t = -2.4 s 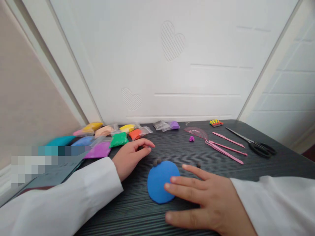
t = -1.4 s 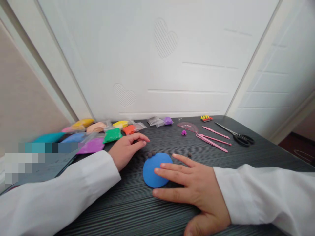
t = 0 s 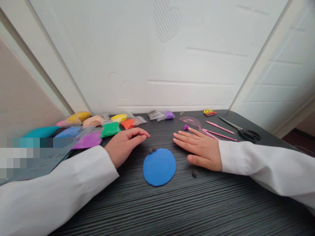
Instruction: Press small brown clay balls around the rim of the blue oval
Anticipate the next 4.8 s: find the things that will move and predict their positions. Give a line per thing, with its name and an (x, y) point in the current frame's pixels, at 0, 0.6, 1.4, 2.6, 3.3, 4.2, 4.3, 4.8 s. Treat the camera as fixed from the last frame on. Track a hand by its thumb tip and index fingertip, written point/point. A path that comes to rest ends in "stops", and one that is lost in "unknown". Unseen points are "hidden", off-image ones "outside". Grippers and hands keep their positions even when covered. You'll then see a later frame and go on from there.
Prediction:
right hand: (184, 161)/(172, 142) (207, 135)/(185, 124) (189, 160)/(175, 144) (187, 162)/(173, 147) (189, 159)/(176, 144) (195, 163)/(180, 145) (196, 168)/(181, 149) (214, 153)/(203, 144)

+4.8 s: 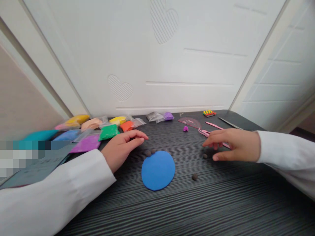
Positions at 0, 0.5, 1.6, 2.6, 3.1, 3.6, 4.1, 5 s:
small brown clay ball: (205, 156) (201, 154) (171, 148) stops
small brown clay ball: (194, 177) (194, 177) (194, 177) (176, 143) (177, 145) (176, 145) (175, 145) (177, 146)
left hand: (144, 137)/(147, 139) (145, 138)/(147, 139) (144, 137)/(146, 130) (144, 137)/(145, 133) (143, 137)/(146, 134) (144, 137)/(147, 134) (144, 137)/(147, 137) (144, 136)/(143, 139)
right hand: (213, 155)/(202, 145) (204, 158)/(201, 156) (190, 160)/(183, 156) (176, 149)/(175, 145) (175, 150)/(177, 146) (176, 149)/(175, 144) (176, 149)/(173, 144) (176, 151)/(177, 149)

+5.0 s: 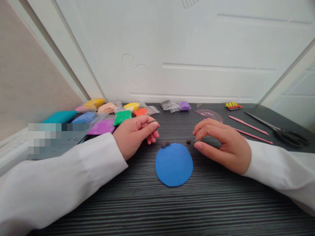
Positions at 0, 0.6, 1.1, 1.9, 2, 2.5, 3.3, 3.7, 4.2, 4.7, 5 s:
small brown clay ball: (188, 142) (188, 142) (188, 142) (187, 141) (187, 141) (188, 138) (190, 139) (189, 138) (189, 138) (172, 140) (173, 140)
small brown clay ball: (198, 140) (201, 147) (200, 155) (199, 158) stops
right hand: (197, 146)/(198, 144) (202, 152)/(199, 148) (203, 161)/(198, 155) (192, 143)/(187, 141) (192, 143)/(188, 141) (195, 142)/(187, 138) (195, 142)/(186, 138) (194, 142)/(186, 138) (194, 141)/(189, 138) (177, 142)/(171, 139) (179, 143)/(172, 140)

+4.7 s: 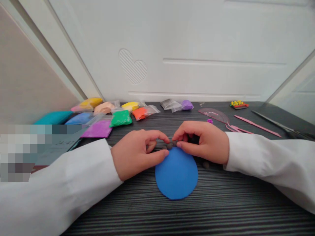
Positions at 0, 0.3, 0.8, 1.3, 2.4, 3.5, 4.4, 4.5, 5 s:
small brown clay ball: (175, 143) (175, 144) (182, 135) (183, 136) (192, 140) stops
small brown clay ball: (206, 165) (206, 165) (206, 165) (206, 165) (207, 163) (208, 155) (208, 153) stops
left hand: (168, 152)/(168, 145) (167, 150)/(167, 145) (166, 142)/(167, 142) (166, 140)/(167, 142) (164, 138)/(165, 141) (181, 205)/(178, 171) (183, 214)/(180, 195) (181, 213)/(180, 196) (172, 213)/(182, 202)
right hand: (180, 146)/(173, 142) (182, 146)/(175, 144) (189, 138)/(183, 136) (188, 139)/(184, 136) (208, 167)/(204, 163) (211, 159)/(205, 157) (213, 158)/(205, 153) stops

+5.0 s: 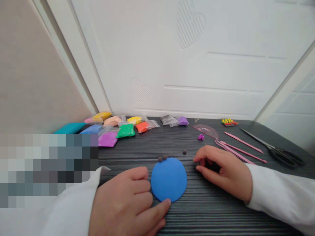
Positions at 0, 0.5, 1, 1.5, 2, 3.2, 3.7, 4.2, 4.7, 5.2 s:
small brown clay ball: (197, 164) (197, 166) (192, 164) (163, 160) (161, 161) (156, 162) stops
left hand: (162, 215)/(172, 206) (161, 212)/(172, 207) (157, 161)/(160, 161) (160, 161)/(162, 160) (159, 162)/(161, 160) (157, 166)/(154, 163) (157, 166)/(154, 163) (157, 162)/(156, 160) (155, 159)/(158, 158) (155, 159)/(159, 155)
right hand: (202, 168)/(195, 163) (199, 171)/(197, 167) (194, 168)/(190, 163) (165, 165)/(161, 158) (163, 167)/(159, 158) (181, 148)/(174, 145) (181, 148)/(174, 146) (181, 148)/(174, 146) (185, 139)/(177, 139) (194, 149)/(184, 146)

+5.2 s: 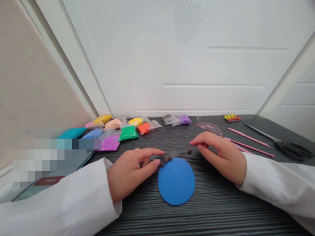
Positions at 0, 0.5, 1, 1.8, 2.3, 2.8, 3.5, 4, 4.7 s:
scrap of brown clay: hidden hidden hidden (184, 130) (184, 133) (184, 131) (183, 131) (175, 126) (177, 129)
left hand: (160, 159)/(164, 155) (146, 150)/(157, 141) (159, 136)/(157, 138) (184, 131)/(181, 132) (184, 132)/(182, 134) (183, 132)/(184, 131) (183, 134)/(182, 130) (175, 127)/(177, 124) (178, 130)/(178, 125)
right hand: (200, 146)/(190, 145) (196, 153)/(192, 151) (197, 154)/(189, 149) (187, 136)/(183, 129) (188, 135)/(187, 134) (191, 133)/(185, 126) (190, 134)/(186, 129) (192, 133)/(184, 128) (194, 135)/(189, 131)

